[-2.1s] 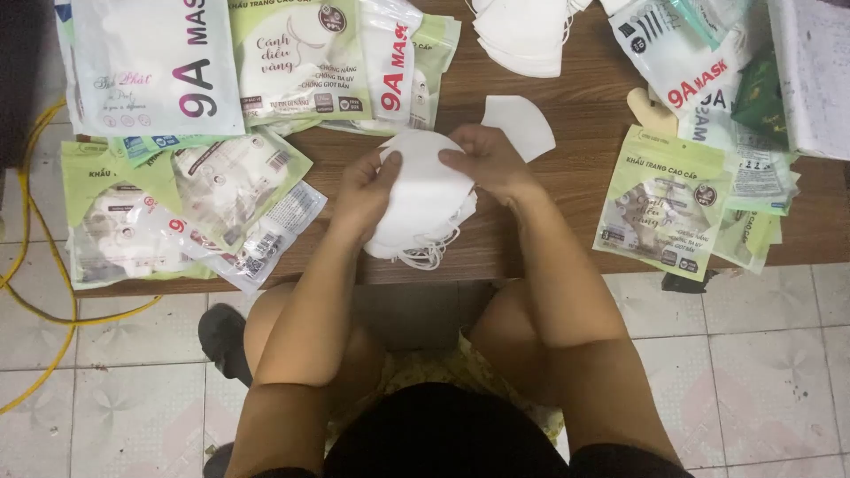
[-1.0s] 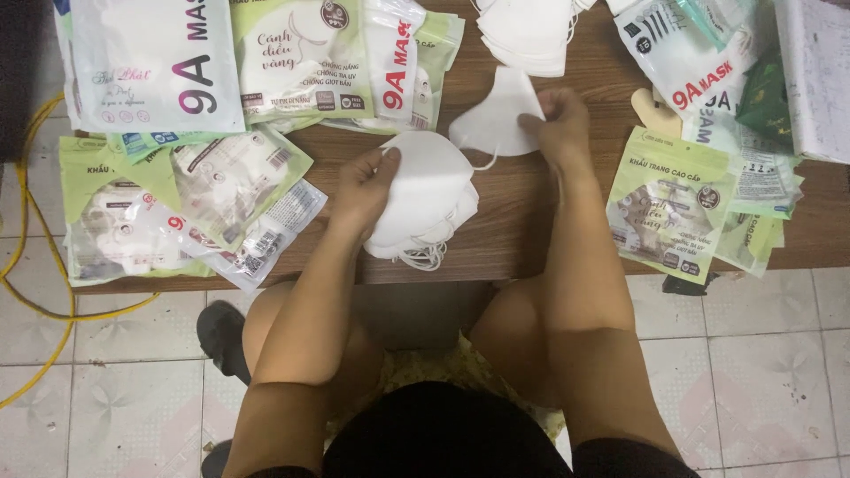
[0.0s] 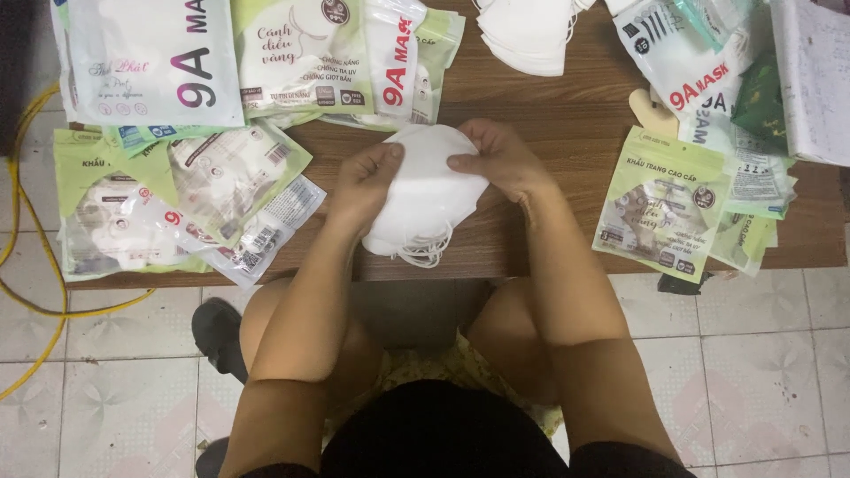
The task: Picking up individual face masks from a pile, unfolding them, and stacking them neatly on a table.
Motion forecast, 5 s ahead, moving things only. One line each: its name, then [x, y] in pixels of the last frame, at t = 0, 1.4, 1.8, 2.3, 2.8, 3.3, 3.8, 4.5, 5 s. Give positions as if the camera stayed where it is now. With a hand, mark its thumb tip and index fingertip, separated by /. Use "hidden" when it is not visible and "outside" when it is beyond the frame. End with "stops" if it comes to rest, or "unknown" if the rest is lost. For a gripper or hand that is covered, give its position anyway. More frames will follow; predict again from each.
stack of white face masks: [422, 186] [318, 160] [400, 210] [444, 221] [428, 220] [433, 216] [434, 217] [416, 194] [421, 199]
pile of white face masks: [412, 240] [490, 178] [529, 153] [527, 146] stops
white face mask: hidden hidden hidden hidden hidden hidden hidden [526, 140] [434, 188]
left hand: [396, 145]/[409, 152] [299, 145]/[320, 131] [367, 168]/[378, 162] [413, 187]/[423, 186] [407, 188]/[411, 188] [407, 190]/[408, 187] [415, 186]/[408, 181] [381, 162]/[386, 160] [392, 163]/[403, 161]
right hand: [444, 160]/[449, 147] [481, 194]/[475, 172] [513, 167]/[511, 140] [526, 159]/[565, 109] [523, 157]/[566, 108] [521, 158]/[555, 103] [518, 153]/[547, 88] [549, 98]/[548, 84] [449, 154]/[450, 136]

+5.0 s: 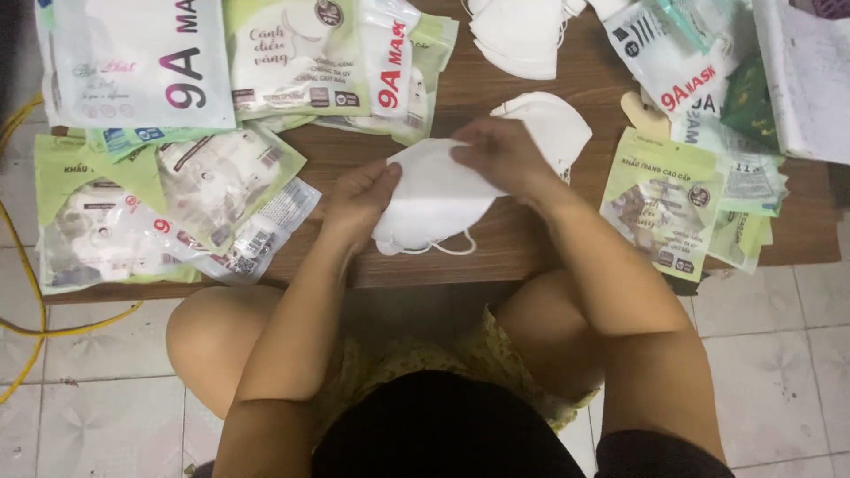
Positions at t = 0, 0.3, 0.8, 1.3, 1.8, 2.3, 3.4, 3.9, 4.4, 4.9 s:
stack of white face masks: [425, 202] [422, 201] [422, 198] [422, 196] [420, 192] [424, 205] [389, 166] [386, 168] stops
white face mask: hidden hidden hidden hidden [512, 159] [428, 197] [421, 208] [467, 173] stops
left hand: [396, 165]/[406, 164] [394, 170]/[402, 170] [386, 164]/[397, 167] [393, 165]/[402, 167] [376, 163]/[386, 159] [393, 168]/[408, 168] [356, 151]/[368, 137] [353, 152]/[366, 166] [354, 154]/[365, 147] [351, 153]/[362, 146]
right hand: [453, 155]/[454, 137] [440, 161]/[439, 145] [531, 141]/[552, 98] [531, 139]/[547, 98] [523, 135]/[522, 122] [442, 163]/[440, 156] [437, 190]/[441, 168] [516, 104]/[512, 115] [499, 159]/[501, 127] [521, 120]/[520, 108]

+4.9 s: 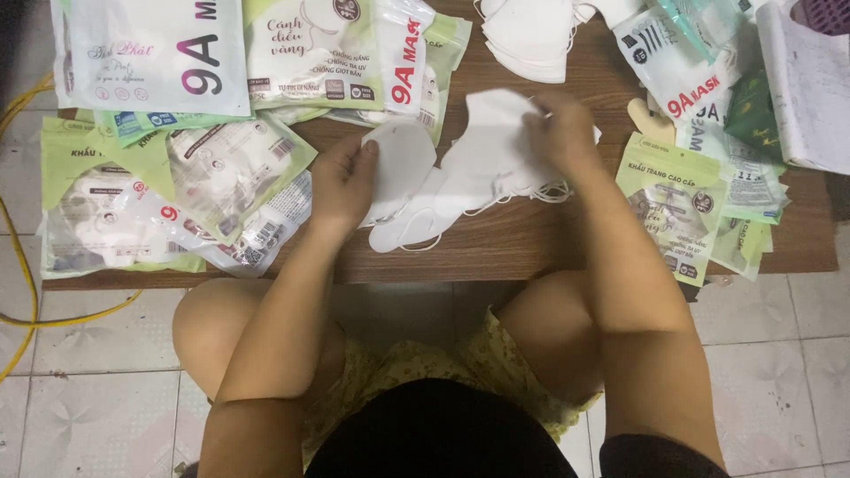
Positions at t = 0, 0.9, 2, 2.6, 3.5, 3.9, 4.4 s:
stack of white face masks: [397, 165] [413, 189] [407, 173] [401, 176] [411, 190] [416, 189] [392, 157]
white face mask: [471, 173] [471, 173] [471, 173] [480, 162] [425, 189] [423, 191] hidden
white face mask: [502, 137] [430, 176] hidden hidden hidden hidden hidden
left hand: [366, 144]/[377, 138] [393, 149]/[402, 147] [375, 147]/[386, 143] [361, 148]/[372, 142] [383, 147]/[391, 145] [378, 144]/[394, 142] [371, 159]/[390, 145]
right hand: [532, 121]/[531, 109] [461, 160]/[460, 157] [508, 155]/[503, 126] [494, 143]/[495, 134] [435, 164]/[434, 161] [436, 160]/[441, 158] [434, 167]/[442, 153]

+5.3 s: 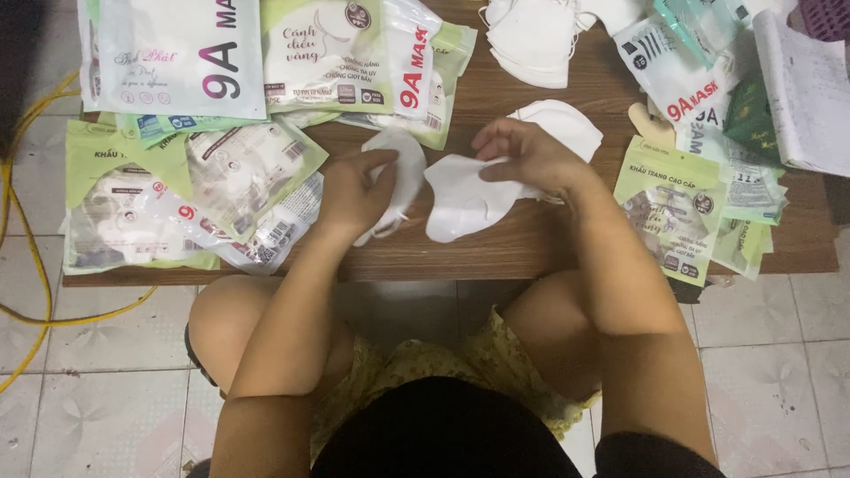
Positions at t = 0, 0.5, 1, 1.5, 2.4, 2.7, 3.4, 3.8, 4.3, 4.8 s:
stack of white face masks: [396, 179] [424, 189] [431, 200] [429, 196] [416, 185] [417, 194] [429, 190] [432, 191] [430, 190] [413, 191]
white face mask: [467, 197] [537, 163] hidden hidden hidden hidden hidden hidden hidden hidden
white face mask: hidden hidden [539, 148] [539, 148] [495, 154] [450, 179] hidden hidden hidden hidden
white face mask: hidden hidden hidden hidden hidden hidden [536, 147] [536, 147] [534, 153] [477, 189]
left hand: [385, 170]/[395, 157] [404, 165]/[411, 165] [409, 165]/[417, 184] [406, 162]/[416, 173] [400, 157]/[410, 174] [402, 161]/[411, 162] [407, 162]/[418, 171] stops
right hand: [485, 179]/[474, 147] [481, 152]/[477, 129] [539, 152]/[563, 102] [548, 140]/[568, 103] [523, 119]/[526, 115] [478, 145]/[480, 137] [529, 130]/[546, 101] [529, 140]/[557, 105] [540, 122]/[546, 114] [479, 150]/[485, 143]

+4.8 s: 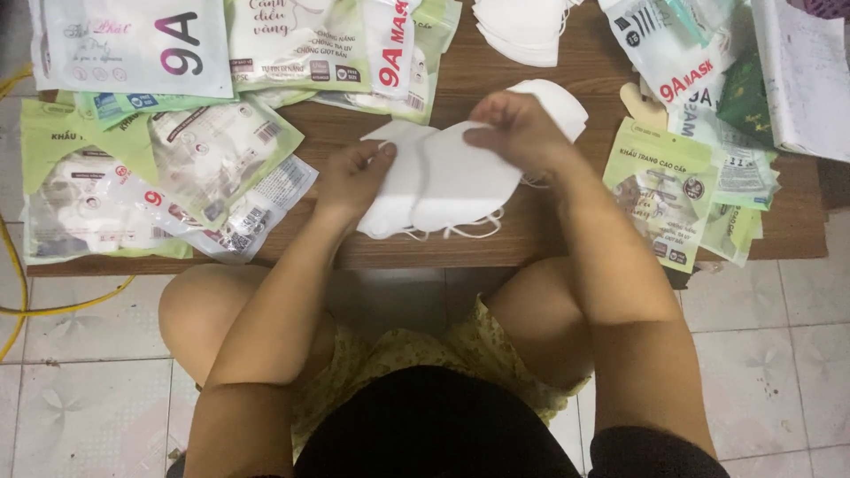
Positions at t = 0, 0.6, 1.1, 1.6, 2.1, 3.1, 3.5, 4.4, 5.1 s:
stack of white face masks: [396, 179] [418, 185] [423, 201] [418, 192] [416, 197] [421, 194] [421, 193] [419, 185] [413, 187]
white face mask: [462, 177] [423, 185] hidden hidden hidden hidden hidden hidden hidden
white face mask: hidden hidden [523, 129] [502, 94] [432, 186] hidden hidden hidden hidden
white face mask: hidden hidden hidden hidden hidden [524, 124] [524, 124] [494, 120] [429, 170]
left hand: [390, 147]/[399, 156] [392, 152]/[401, 155] [406, 163]/[404, 163] [394, 156]/[401, 163] [404, 155]/[410, 154] [399, 159]/[413, 159] [399, 159]/[413, 157] [392, 152]/[397, 163] [395, 143]/[401, 140]
right hand: [464, 136]/[470, 128] [510, 107]/[517, 91] [527, 124]/[544, 92] [534, 74]/[539, 71] [443, 151]/[443, 146] [522, 121]/[562, 78] [525, 120]/[563, 77] [512, 94]/[508, 91] [446, 139]/[445, 136]

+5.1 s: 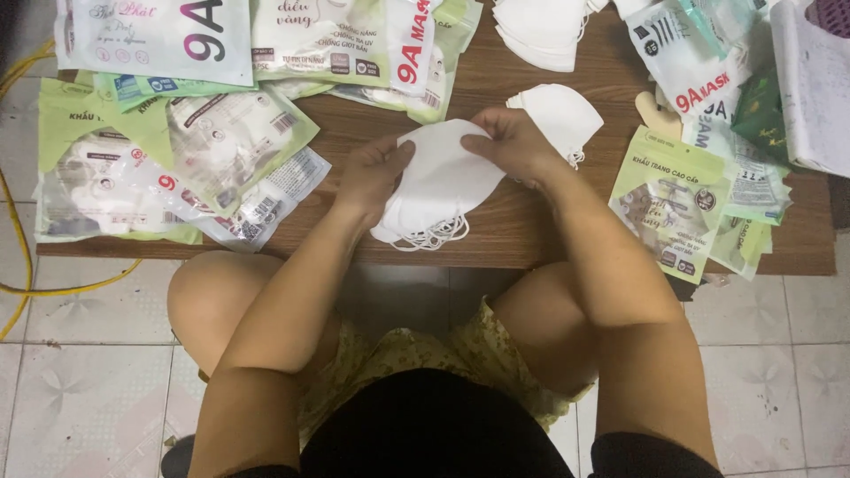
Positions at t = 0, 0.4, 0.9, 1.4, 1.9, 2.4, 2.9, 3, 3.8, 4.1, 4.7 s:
stack of white face masks: [428, 186] [432, 178] [437, 179] [349, 110] [378, 125] [435, 174] [421, 175] [420, 174] [419, 179] [426, 190] [422, 199]
small stack of white face masks: hidden hidden [424, 233] [422, 198] [434, 200] [541, 130] [536, 130] [536, 130] hidden hidden hidden
white face mask: hidden hidden hidden hidden hidden hidden [539, 124] [539, 124] [527, 118] [452, 171] [424, 195]
left hand: [413, 141]/[418, 138] [414, 140]/[421, 136] [423, 160]/[435, 143] [310, 94]/[314, 80] [341, 106]/[339, 89] [419, 155]/[424, 140] [414, 153]/[420, 147] [415, 153]/[421, 147] [412, 153]/[417, 151] [411, 144]/[410, 149] [408, 162]/[414, 169]
right hand: [463, 140]/[463, 136] [448, 153]/[455, 124] [440, 157]/[446, 150] [428, 188]/[439, 149] [439, 193]/[427, 144] [565, 126]/[579, 91] [566, 124]/[577, 92] [565, 125]/[577, 91] [559, 104]/[562, 92] [482, 157]/[474, 125] [543, 98]/[555, 75]

